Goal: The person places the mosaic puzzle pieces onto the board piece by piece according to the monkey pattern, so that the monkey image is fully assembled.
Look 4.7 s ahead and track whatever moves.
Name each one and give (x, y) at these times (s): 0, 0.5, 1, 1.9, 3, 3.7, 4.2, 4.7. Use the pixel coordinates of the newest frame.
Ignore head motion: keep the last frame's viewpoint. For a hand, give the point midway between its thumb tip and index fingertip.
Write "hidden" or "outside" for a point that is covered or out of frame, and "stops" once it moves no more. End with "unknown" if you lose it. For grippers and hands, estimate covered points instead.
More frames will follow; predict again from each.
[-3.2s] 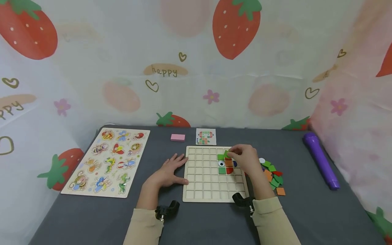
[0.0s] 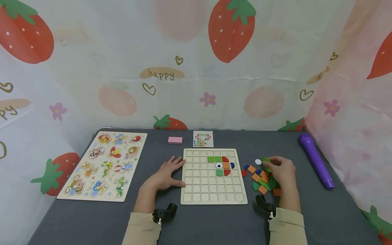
light green square tile: (266, 161) (255, 155) (234, 156) (206, 155) (203, 159) stops
right hand: (259, 158) (250, 153) (232, 152) (205, 152) (205, 156) (237, 161) (237, 169) (239, 171)

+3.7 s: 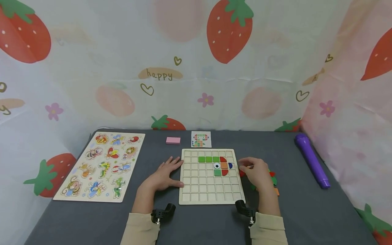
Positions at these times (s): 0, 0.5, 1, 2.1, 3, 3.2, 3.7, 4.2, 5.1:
red quarter-circle tile: (241, 174) (242, 173) (243, 173) (226, 163) (196, 158) stops
right hand: (234, 161) (235, 169) (237, 171) (220, 159) (193, 153) (193, 154) (191, 156) (198, 156) (229, 157)

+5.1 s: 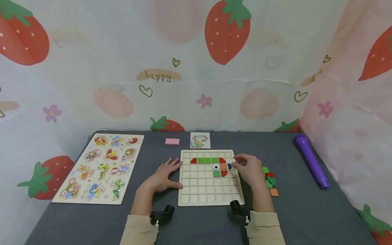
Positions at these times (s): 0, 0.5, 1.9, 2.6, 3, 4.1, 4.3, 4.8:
orange square tile: (248, 170) (248, 171) (246, 161) (222, 159) (205, 161) (193, 167) stops
right hand: (228, 158) (242, 161) (240, 159) (218, 155) (202, 158) (191, 163) (194, 162) (211, 160)

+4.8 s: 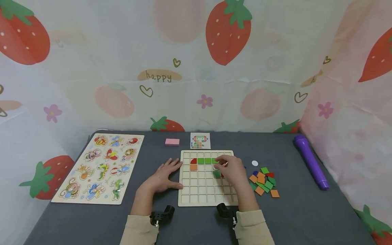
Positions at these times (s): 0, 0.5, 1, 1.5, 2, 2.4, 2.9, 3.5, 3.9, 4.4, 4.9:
blue semicircle tile: (243, 169) (243, 169) (243, 169) (244, 167) (236, 163) (225, 161) (212, 165) (193, 166) (187, 168) stops
right hand: (211, 160) (230, 159) (238, 163) (238, 165) (231, 159) (220, 157) (208, 160) (190, 160) (185, 162) (185, 164) (199, 161)

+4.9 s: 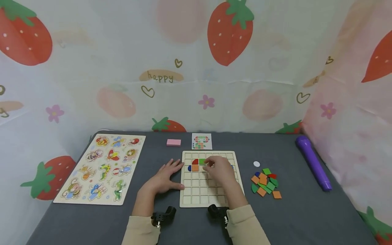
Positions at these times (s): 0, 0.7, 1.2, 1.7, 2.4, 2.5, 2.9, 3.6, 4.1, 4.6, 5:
white round eye piece: (257, 164) (257, 164) (257, 164) (255, 165) (247, 156) (244, 155) (233, 158) (206, 165) (204, 168) stops
right hand: (201, 162) (234, 158) (245, 158) (247, 161) (241, 150) (239, 150) (226, 152) (203, 162) (201, 164) (207, 161) (228, 157)

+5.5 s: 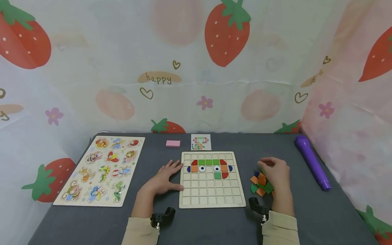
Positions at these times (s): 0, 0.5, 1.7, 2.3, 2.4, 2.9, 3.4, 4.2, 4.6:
light green square tile: (265, 171) (265, 171) (244, 157) (218, 162) (214, 164) (203, 174) stops
right hand: (252, 159) (259, 166) (240, 154) (214, 159) (211, 161) (200, 169) (199, 170) (237, 158) (257, 163)

